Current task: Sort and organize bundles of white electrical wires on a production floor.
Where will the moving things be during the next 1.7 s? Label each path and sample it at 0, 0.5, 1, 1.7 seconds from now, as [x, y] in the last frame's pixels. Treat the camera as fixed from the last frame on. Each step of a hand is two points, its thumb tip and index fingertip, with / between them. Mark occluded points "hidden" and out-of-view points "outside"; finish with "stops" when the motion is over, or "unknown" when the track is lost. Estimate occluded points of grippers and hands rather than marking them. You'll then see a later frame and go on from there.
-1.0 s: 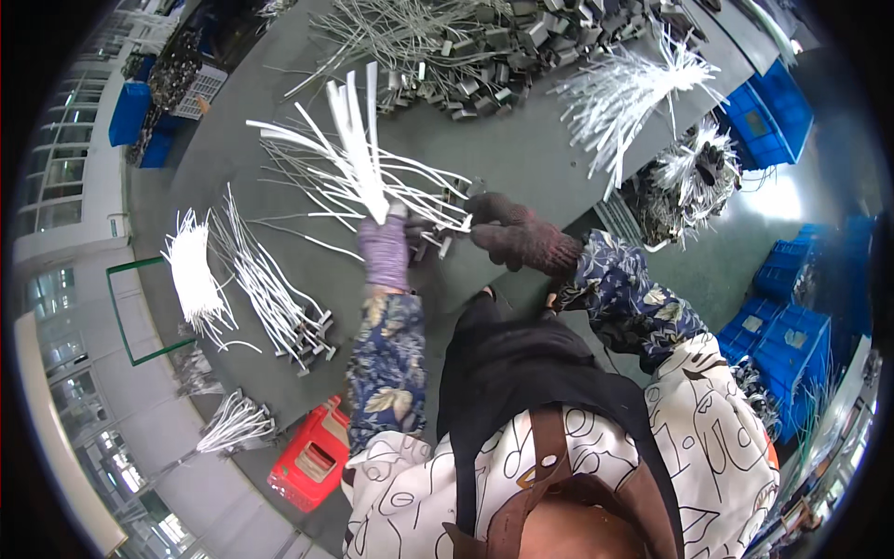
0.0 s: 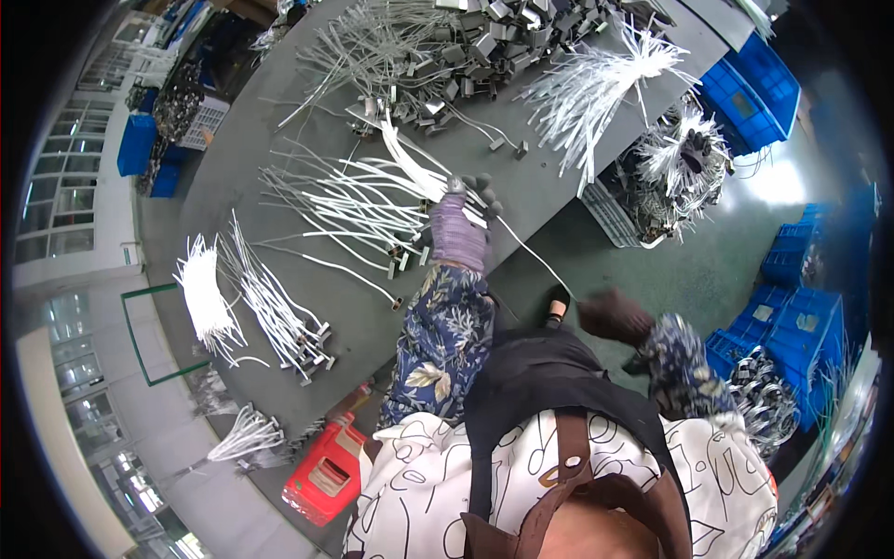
bundle of white sleeves: [423, 173] [326, 176] [320, 195] [367, 174]
long white wire with connector: [528, 249] [523, 272] [485, 259] hidden
thin wire with metal end piece: [486, 127] [486, 127] [486, 127] [472, 145]
left hand: [449, 178]/[464, 182] [366, 161]/[382, 159] [374, 196]/[393, 197] [406, 196]/[426, 194]
right hand: [586, 316]/[582, 313] [620, 346]/[625, 360] [590, 312]/[594, 323] [514, 189]/[521, 191]

